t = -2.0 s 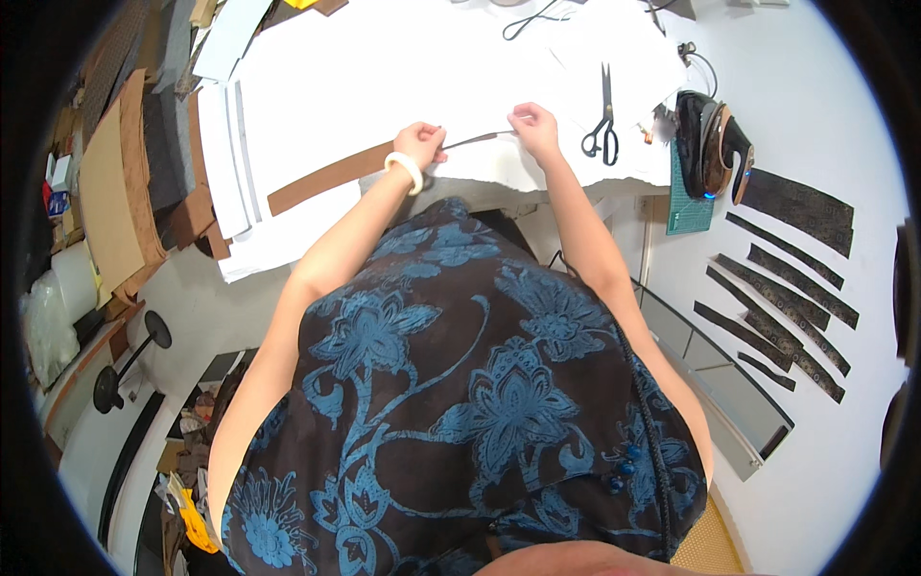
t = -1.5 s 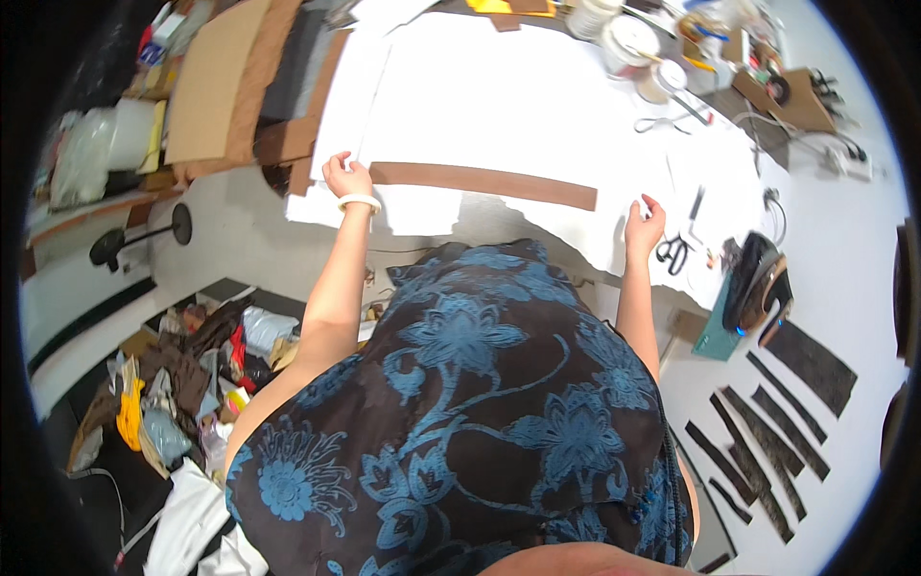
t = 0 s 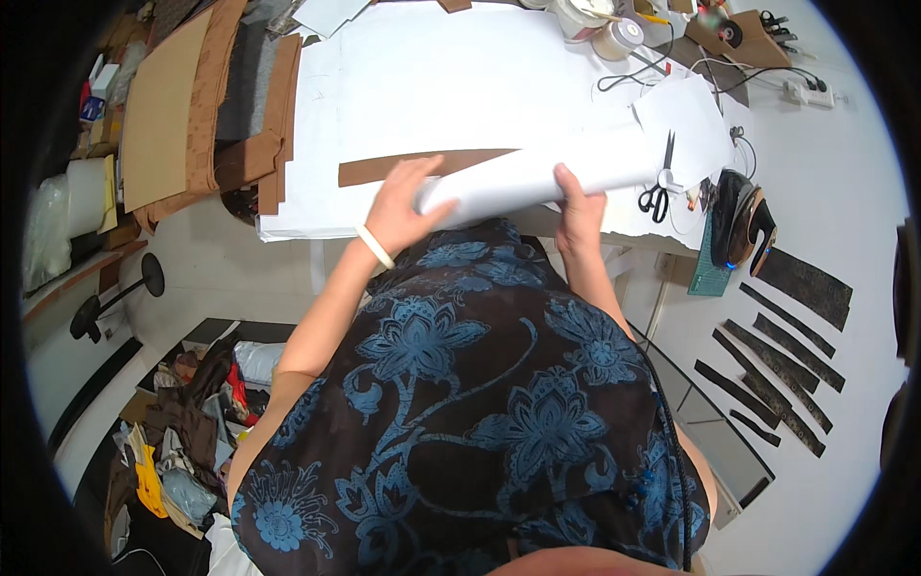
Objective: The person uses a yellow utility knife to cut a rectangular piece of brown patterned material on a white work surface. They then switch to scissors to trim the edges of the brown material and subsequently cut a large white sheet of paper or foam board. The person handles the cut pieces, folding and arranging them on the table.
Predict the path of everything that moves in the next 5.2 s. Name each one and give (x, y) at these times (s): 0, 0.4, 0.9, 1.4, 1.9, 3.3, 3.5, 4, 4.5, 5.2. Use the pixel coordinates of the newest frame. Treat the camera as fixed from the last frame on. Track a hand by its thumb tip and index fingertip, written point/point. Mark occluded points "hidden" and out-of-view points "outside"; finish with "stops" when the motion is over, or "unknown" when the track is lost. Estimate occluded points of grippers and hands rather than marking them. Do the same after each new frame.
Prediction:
white paper roll: (540, 176) (607, 225) (596, 228) (578, 184) (586, 195) (583, 155) (585, 160) (541, 129) (549, 107) (564, 121)
long brown fabric strip: (446, 161) (446, 161) (463, 143) (466, 147) (444, 131) (468, 181) stops
large white paper sheet: (439, 86) (456, 94) (441, 68) (452, 84) (393, 86) (388, 103) stops
left hand: (449, 202)/(436, 158) (362, 110)/(323, 106) (336, 78)/(320, 77) (349, 119)/(334, 119) (341, 178)/(335, 178) (472, 124)/(461, 99) (502, 130)/(509, 125) (489, 110)/(496, 111) (472, 86)/(461, 71) (474, 114)/(454, 79)
right hand: (561, 167)/(571, 156) (651, 221)/(646, 213) (644, 214)/(638, 209) (623, 167)/(613, 162) (636, 173)/(627, 170) (613, 115)/(584, 109) (613, 116)/(582, 109) (571, 88)/(556, 92) (552, 76)/(567, 84) (552, 92)/(583, 98)

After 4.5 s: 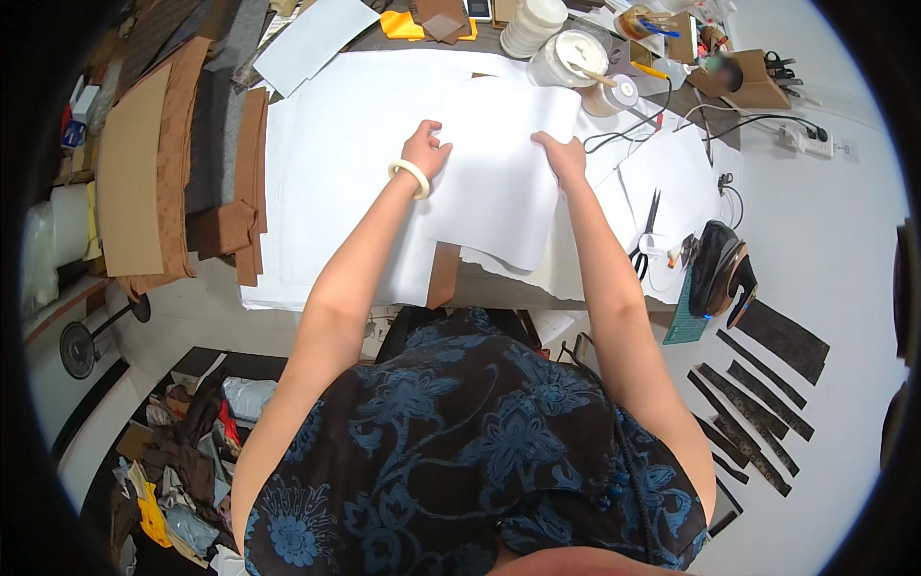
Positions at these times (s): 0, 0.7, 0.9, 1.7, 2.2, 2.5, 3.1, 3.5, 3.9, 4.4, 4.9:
white paper roll: (530, 176) (543, 191) (544, 189) (534, 188) stops
left hand: (450, 149)/(439, 130) (452, 181)/(431, 141) (451, 180)/(433, 140) (459, 171)/(448, 138) (455, 172)/(449, 139) (452, 168)/(445, 136) (443, 181)/(449, 142) (437, 183)/(450, 145) (422, 182)/(434, 150) (429, 182)/(438, 145) (439, 199)/(448, 154)
right hand: (535, 139)/(551, 142) (535, 156)/(567, 159) (534, 155)/(566, 157) (528, 152)/(563, 157) (521, 148)/(564, 148) (477, 146)/(482, 114) (456, 155)/(458, 124) stops

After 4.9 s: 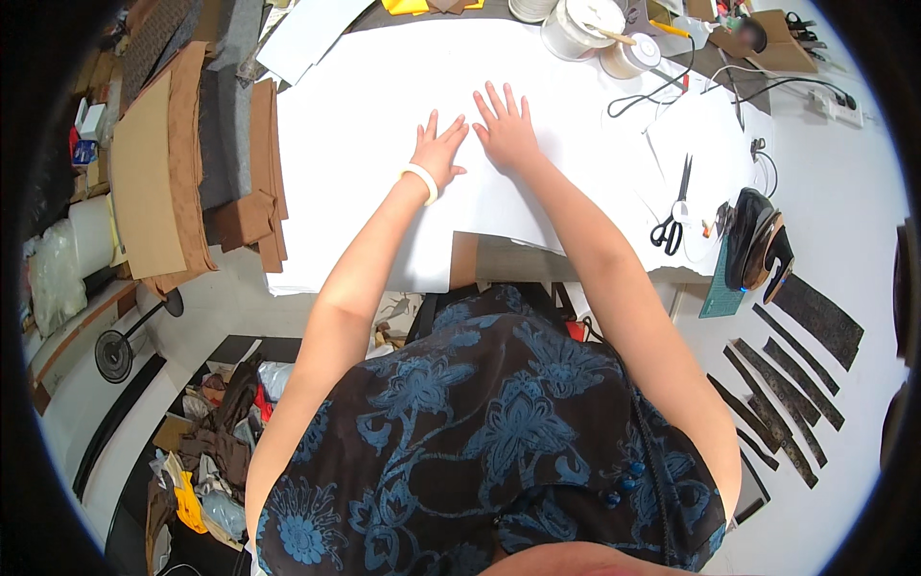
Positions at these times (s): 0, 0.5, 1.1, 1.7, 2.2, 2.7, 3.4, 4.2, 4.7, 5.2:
black tailor scissors: (675, 216) (675, 216) (675, 216) (675, 211) (654, 277) (483, 287) (479, 271) (480, 267) (481, 261) (482, 248)
left hand: (462, 172)/(467, 125) (463, 172)/(469, 128) (455, 193)/(466, 123) (450, 193)/(465, 120) (444, 187)/(459, 117) (448, 182)/(463, 114) unknown

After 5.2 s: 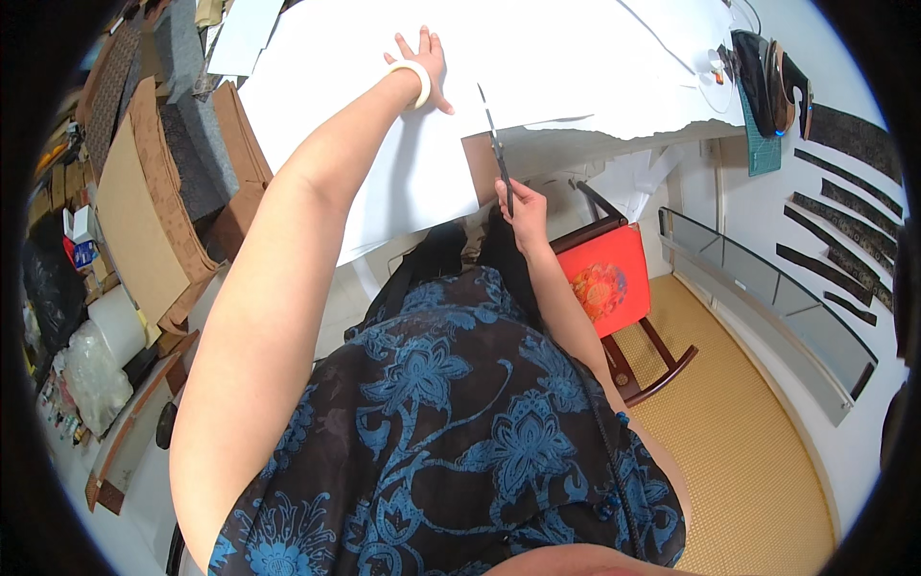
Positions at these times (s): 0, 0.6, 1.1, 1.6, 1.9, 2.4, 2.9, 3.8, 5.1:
black tailor scissors: (498, 150) (494, 131) (491, 123) (488, 114) (485, 101) (483, 89) (480, 80) (478, 64) (463, 18)
right hand: (498, 183)/(494, 188) (497, 161)/(495, 176) (493, 155)/(490, 165) (489, 147)/(488, 157) (487, 132)/(486, 143) (485, 118)/(484, 129) (482, 106)/(482, 119) (481, 91)/(479, 105) (464, 41)/(465, 55)

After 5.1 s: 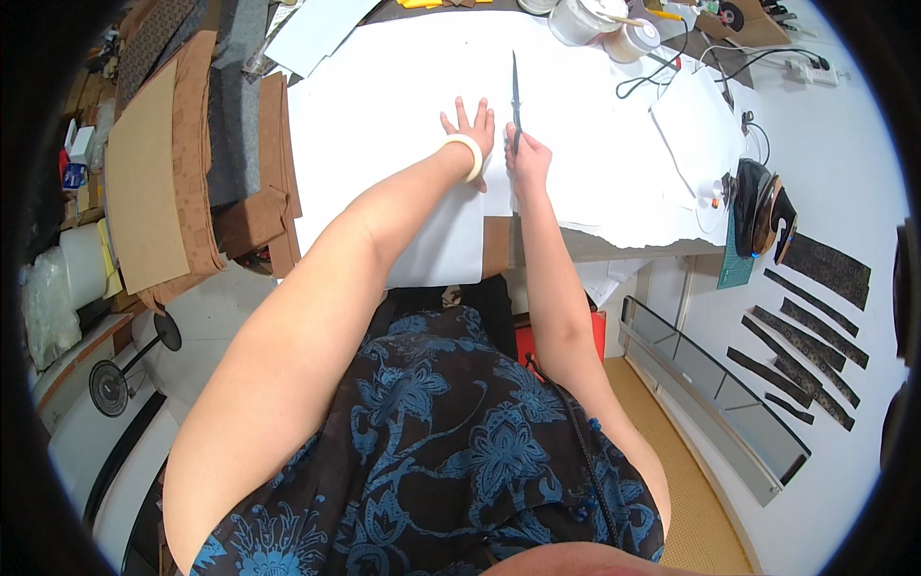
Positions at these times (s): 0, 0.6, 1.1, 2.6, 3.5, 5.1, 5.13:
black tailor scissors: (517, 105) (515, 99) (642, 147) (666, 200) stops
yellow-handled mini iron: hidden hidden hidden (651, 12) (647, 7) (512, 59) (510, 62)
right hand: (510, 124)/(505, 136) (507, 118)/(502, 129) (615, 171)/(622, 167) (492, 104)/(488, 81) (654, 5)/(658, 7) (526, 62)/(535, 61) (525, 63)/(534, 62)

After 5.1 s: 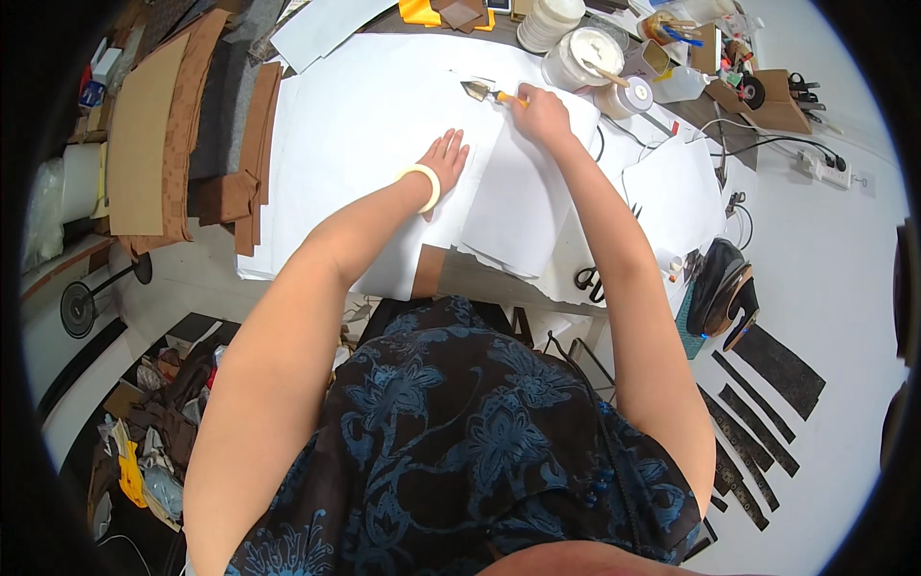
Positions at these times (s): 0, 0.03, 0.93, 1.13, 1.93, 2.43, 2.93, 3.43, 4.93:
yellow-handled mini iron: (498, 96) (495, 98) (501, 95) (495, 108) (495, 119) (477, 158) (462, 205) (455, 238) (481, 156)
right hand: (510, 103)/(521, 103) (509, 104)/(519, 104) (518, 106)/(528, 107) (509, 116)/(518, 116) (508, 132)/(514, 127) (492, 168)/(498, 161) (478, 215)/(485, 210) (470, 243)/(481, 238) (487, 175)/(497, 175)

